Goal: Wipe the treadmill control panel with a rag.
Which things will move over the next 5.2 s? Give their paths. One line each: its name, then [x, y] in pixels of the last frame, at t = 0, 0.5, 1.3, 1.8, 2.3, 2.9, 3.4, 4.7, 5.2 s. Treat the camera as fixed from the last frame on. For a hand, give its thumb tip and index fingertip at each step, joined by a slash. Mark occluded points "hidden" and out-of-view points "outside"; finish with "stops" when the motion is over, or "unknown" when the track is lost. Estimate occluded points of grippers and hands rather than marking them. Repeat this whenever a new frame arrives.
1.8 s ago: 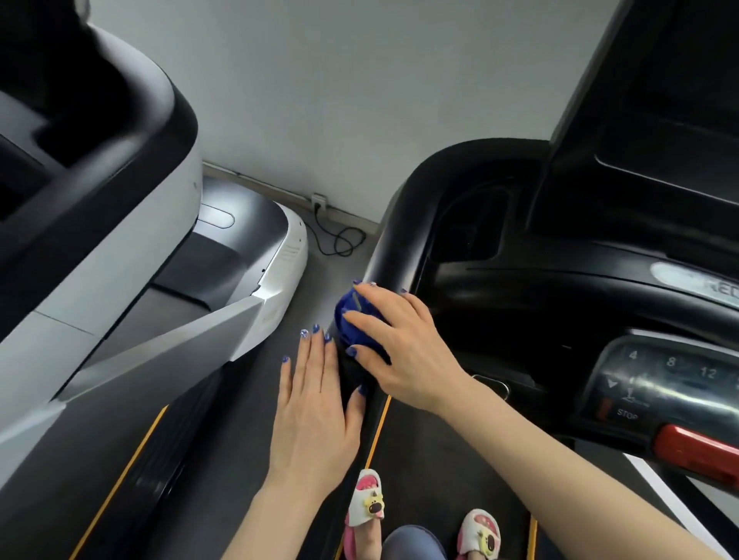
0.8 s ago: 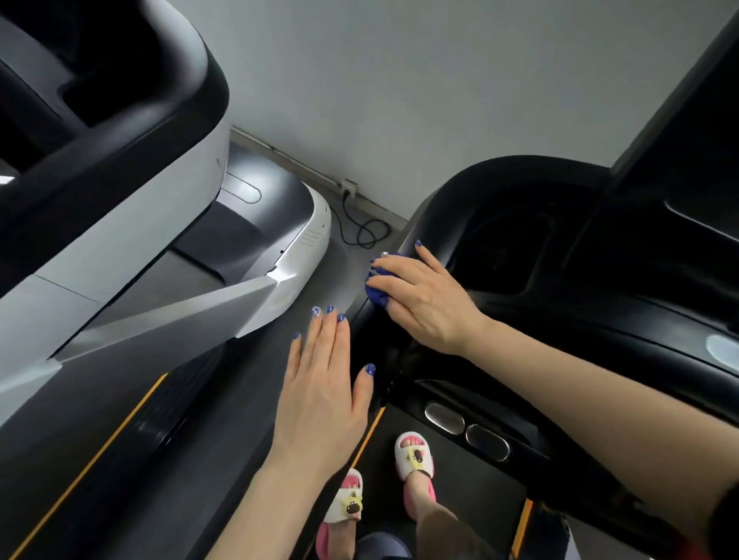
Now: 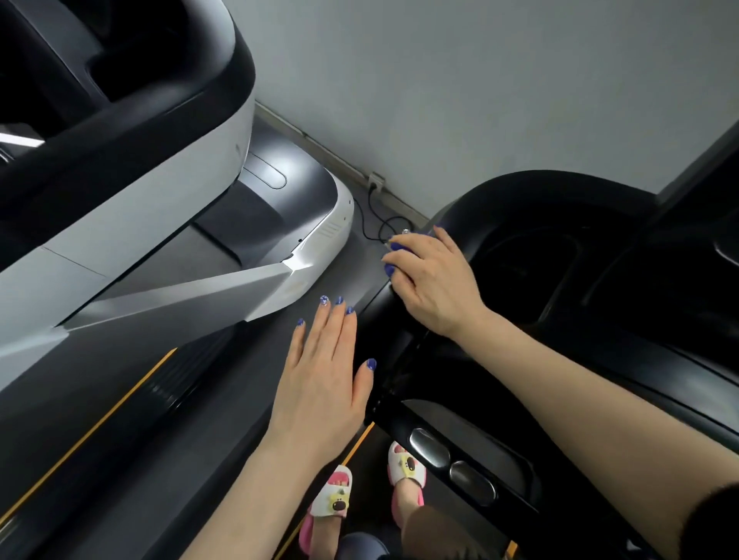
blue rag: [395, 259] [435, 236] [505, 185] [538, 178] [602, 290] outside outside outside outside
left hand: [364, 358]/[345, 311] [406, 304]/[390, 268] [455, 274]/[441, 234] [456, 274]/[444, 236] [470, 290]/[474, 259] outside outside outside outside
right hand: [395, 267]/[389, 261] [439, 258]/[425, 244] [509, 191]/[506, 177] [539, 175]/[541, 178] [595, 293]/[601, 267] outside outside outside outside

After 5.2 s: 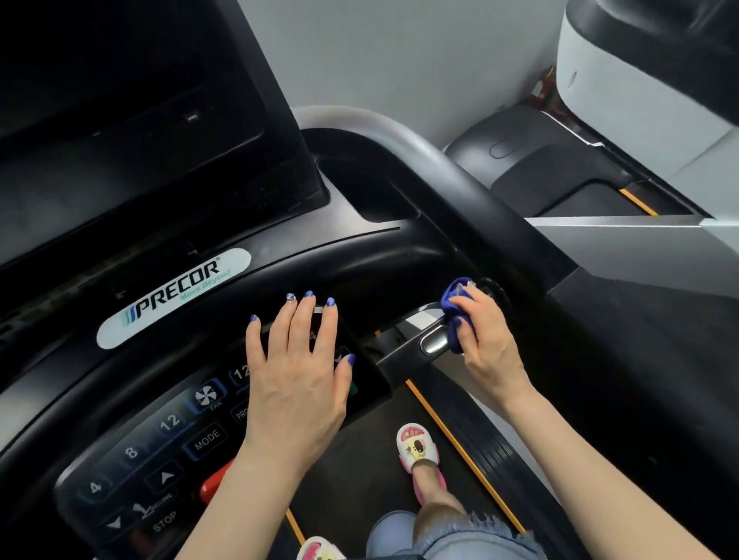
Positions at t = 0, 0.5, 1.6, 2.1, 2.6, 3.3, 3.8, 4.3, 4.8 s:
blue rag: [456, 307] [517, 229] [464, 195] [431, 165] [401, 142] [304, 115] [359, 120] [88, 528] hidden
left hand: [340, 356]/[321, 309] [349, 263]/[340, 238] [348, 241]/[331, 210] [347, 242]/[331, 210] [345, 243]/[329, 208] [347, 247]/[331, 210] [336, 225]/[334, 203] outside unknown
right hand: [459, 319]/[451, 301] [504, 239]/[534, 215] [449, 223]/[472, 185] [415, 195]/[433, 158] [388, 176]/[400, 134] [304, 131]/[302, 109] [366, 132]/[351, 111] outside unknown

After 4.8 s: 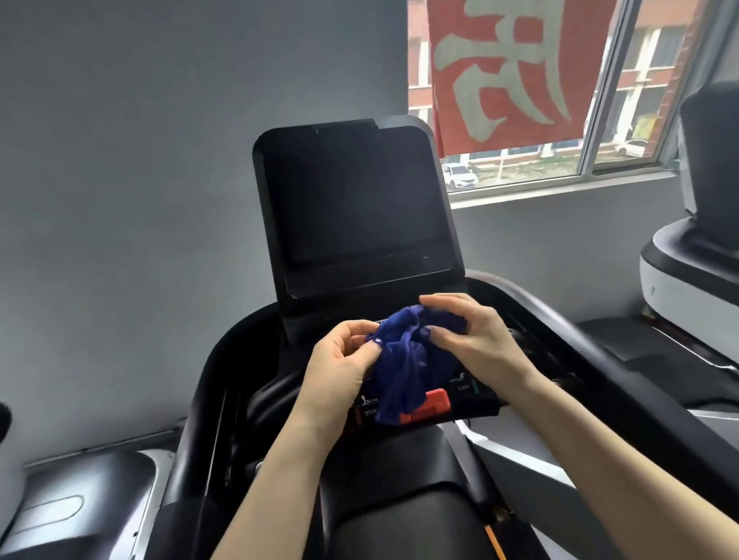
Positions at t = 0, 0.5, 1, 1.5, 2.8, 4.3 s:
blue rag: [410, 358] [437, 362] [458, 413] [450, 504] outside outside
left hand: [376, 345]/[384, 333] [411, 341]/[399, 333] [434, 425]/[429, 403] [381, 512]/[391, 526] outside outside
right hand: [423, 331]/[418, 298] [431, 333]/[432, 331] [461, 379]/[461, 383] [470, 461]/[470, 473] [506, 519]/[500, 520] outside

